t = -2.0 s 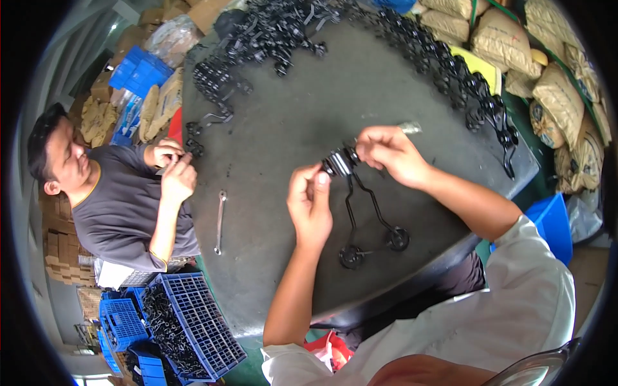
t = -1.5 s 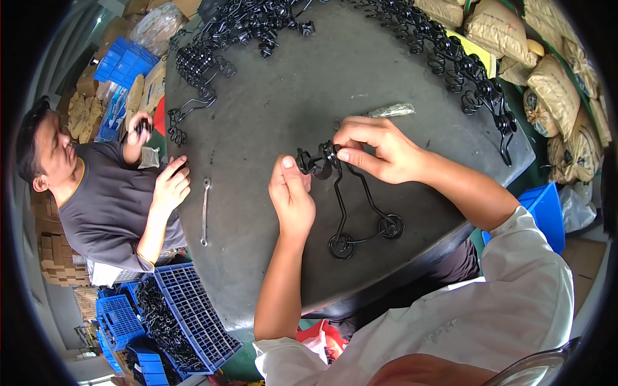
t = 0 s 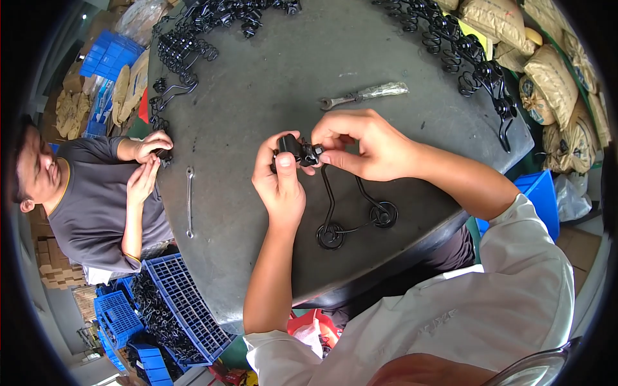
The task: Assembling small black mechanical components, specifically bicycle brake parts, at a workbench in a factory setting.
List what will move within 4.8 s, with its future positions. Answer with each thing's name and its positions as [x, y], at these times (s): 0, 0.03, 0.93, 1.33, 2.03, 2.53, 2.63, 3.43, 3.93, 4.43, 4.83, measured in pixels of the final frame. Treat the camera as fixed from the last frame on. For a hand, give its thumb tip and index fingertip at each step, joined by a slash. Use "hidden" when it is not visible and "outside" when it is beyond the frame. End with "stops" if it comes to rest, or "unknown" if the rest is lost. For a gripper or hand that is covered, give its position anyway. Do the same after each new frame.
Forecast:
black metal clamp with bolt: [294, 152] [293, 152] [292, 152] [289, 152] [289, 151] [289, 147] [289, 148] [278, 144] [291, 149] [295, 149] [297, 148]
black round clamp plate: [311, 154] [311, 154] [310, 153] [305, 148] [307, 149] [308, 149] [307, 151] [290, 145] [314, 150] stops
small black nut: [318, 151] [317, 151] [317, 150] [314, 147] [317, 150] [313, 147] [313, 149] [324, 210] stops
left hand: [283, 157]/[295, 135] [283, 158]/[296, 135] [292, 166]/[288, 136] [322, 155]/[298, 137] [300, 146]/[301, 135] [289, 142]/[297, 134] [293, 143]/[298, 134] [274, 139]/[285, 133] [296, 147]/[301, 134] stops
right hand: [321, 155]/[325, 150] [321, 155]/[323, 150] [321, 153]/[321, 146] [323, 150]/[319, 142] [325, 152]/[322, 147] [323, 148]/[317, 138] [319, 152]/[315, 138] [332, 122]/[339, 120] [321, 157]/[308, 138] [324, 161]/[314, 140] [324, 164]/[300, 132]

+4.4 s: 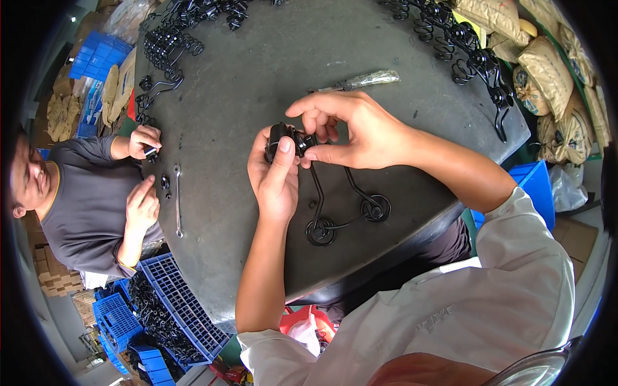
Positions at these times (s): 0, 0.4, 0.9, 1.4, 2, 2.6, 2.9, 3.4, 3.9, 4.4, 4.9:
black metal clamp with bolt: [282, 141] [284, 139] [270, 133] [284, 137] [306, 125] [309, 129] [309, 130] [310, 126] stops
black round clamp plate: [304, 144] [304, 142] [335, 109] [356, 138] [356, 138] [356, 138] hidden hidden hidden hidden hidden
left hand: [283, 139]/[289, 129] [284, 136]/[288, 129] [256, 134]/[270, 133] [249, 142]/[286, 131] [282, 148]/[283, 120] [305, 155]/[293, 133] [299, 159]/[286, 137] [295, 151]/[285, 137] [303, 157]/[287, 133] [299, 153]/[285, 127] [301, 150]/[284, 120]
right hand: [313, 153]/[302, 131] [313, 155]/[287, 122] [340, 128]/[325, 101] [331, 135]/[308, 96] [319, 144]/[299, 112] [322, 145]/[302, 117] [323, 145]/[304, 117] [318, 140]/[306, 115] [321, 140]/[309, 116] [318, 140]/[305, 113] [320, 139]/[304, 113]

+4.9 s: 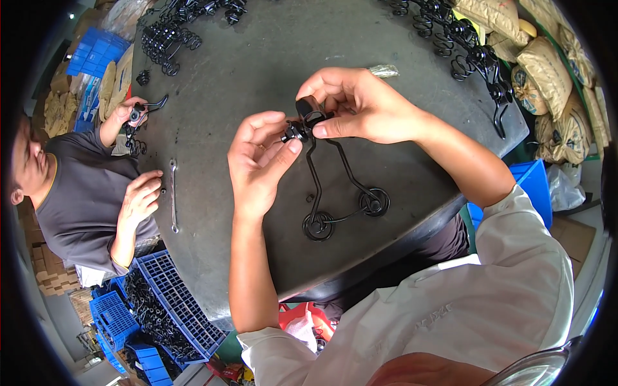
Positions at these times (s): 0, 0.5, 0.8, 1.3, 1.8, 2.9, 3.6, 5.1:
black metal clamp with bolt: [307, 117] [308, 116] [309, 113] [309, 128] [318, 151] [317, 150] [320, 152] [323, 144]
left hand: [298, 143]/[281, 114] [298, 141]/[275, 108] [297, 139]/[284, 117] [298, 161]/[289, 138] [311, 184]/[303, 162] [306, 180]/[300, 159] [309, 184]/[302, 160] [306, 168]/[296, 149]
right hand: [318, 132]/[302, 106] [315, 132]/[302, 104] [315, 128]/[303, 100] [319, 142]/[305, 118] [332, 167]/[313, 141] [331, 164]/[319, 142] [338, 167]/[320, 143] [341, 157]/[322, 133]

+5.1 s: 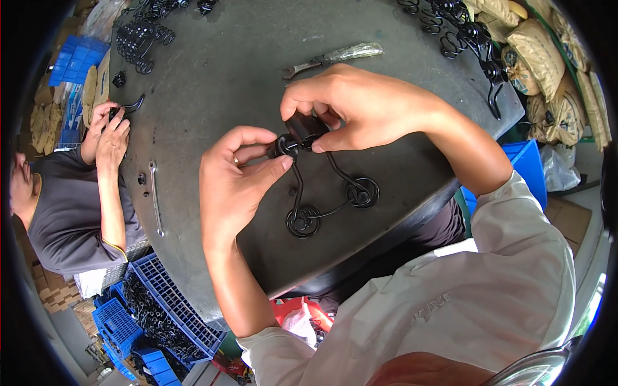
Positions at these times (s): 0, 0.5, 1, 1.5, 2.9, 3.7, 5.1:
black metal clamp with bolt: [302, 131] [302, 144] [301, 134] [313, 128] [313, 135] [314, 139] [324, 137]
left hand: [285, 159]/[274, 140] [289, 170]/[279, 147] [297, 160]/[287, 137] [300, 158]/[291, 136] [299, 154]/[286, 138] [289, 161]/[282, 152] [300, 162]/[291, 144]
right hand: [323, 145]/[300, 120] [320, 153]/[294, 129] [317, 149]/[294, 125] [336, 142]/[311, 118] [318, 144]/[315, 132] [316, 143]/[314, 136] [352, 145]/[317, 127]

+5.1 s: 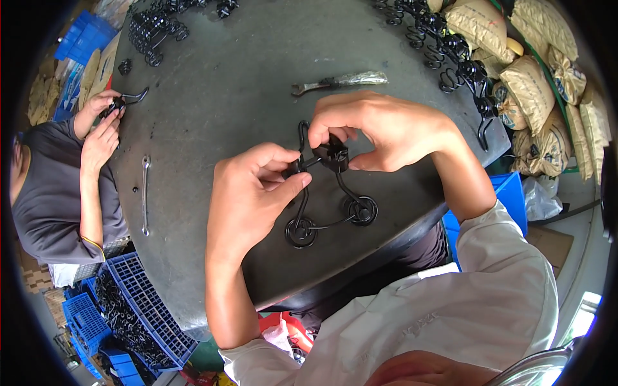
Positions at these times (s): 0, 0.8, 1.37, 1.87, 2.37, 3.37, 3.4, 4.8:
black metal clamp with bolt: [329, 155] [313, 161] [320, 158] [305, 163] [305, 152] [306, 148] [306, 147] [296, 149]
left hand: [304, 177]/[297, 159] [299, 174]/[291, 160] [299, 173]/[288, 157] [300, 180]/[290, 164] [303, 171]/[293, 154] [307, 164]/[297, 156] [307, 164]/[297, 156] [297, 156]/[298, 152]
right hand: [355, 166]/[325, 145] [322, 157]/[316, 147] [347, 169]/[323, 147] [327, 175]/[305, 148] [326, 165]/[308, 134] [339, 149]/[329, 127] [339, 149]/[331, 131] [315, 153]/[314, 144]

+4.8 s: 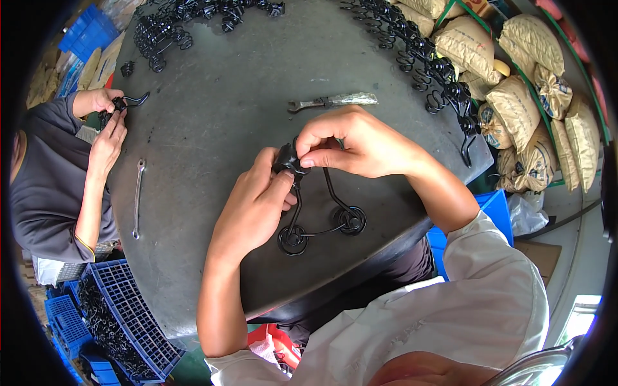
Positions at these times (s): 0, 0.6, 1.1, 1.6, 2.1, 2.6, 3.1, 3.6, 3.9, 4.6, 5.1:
black round clamp plate: hidden [332, 146] [331, 146] [331, 148] [331, 150] [321, 129] [326, 160] [302, 163] [302, 161] [324, 169] [326, 167]
right hand: [307, 165]/[306, 157] [338, 153]/[328, 136] [339, 152]/[331, 141] [344, 150]/[336, 135] [340, 161]/[328, 143] [331, 131]/[315, 122] [332, 169]/[317, 155] [309, 168]/[301, 156] [314, 171]/[305, 155] [332, 179]/[326, 164] [332, 178]/[330, 159]

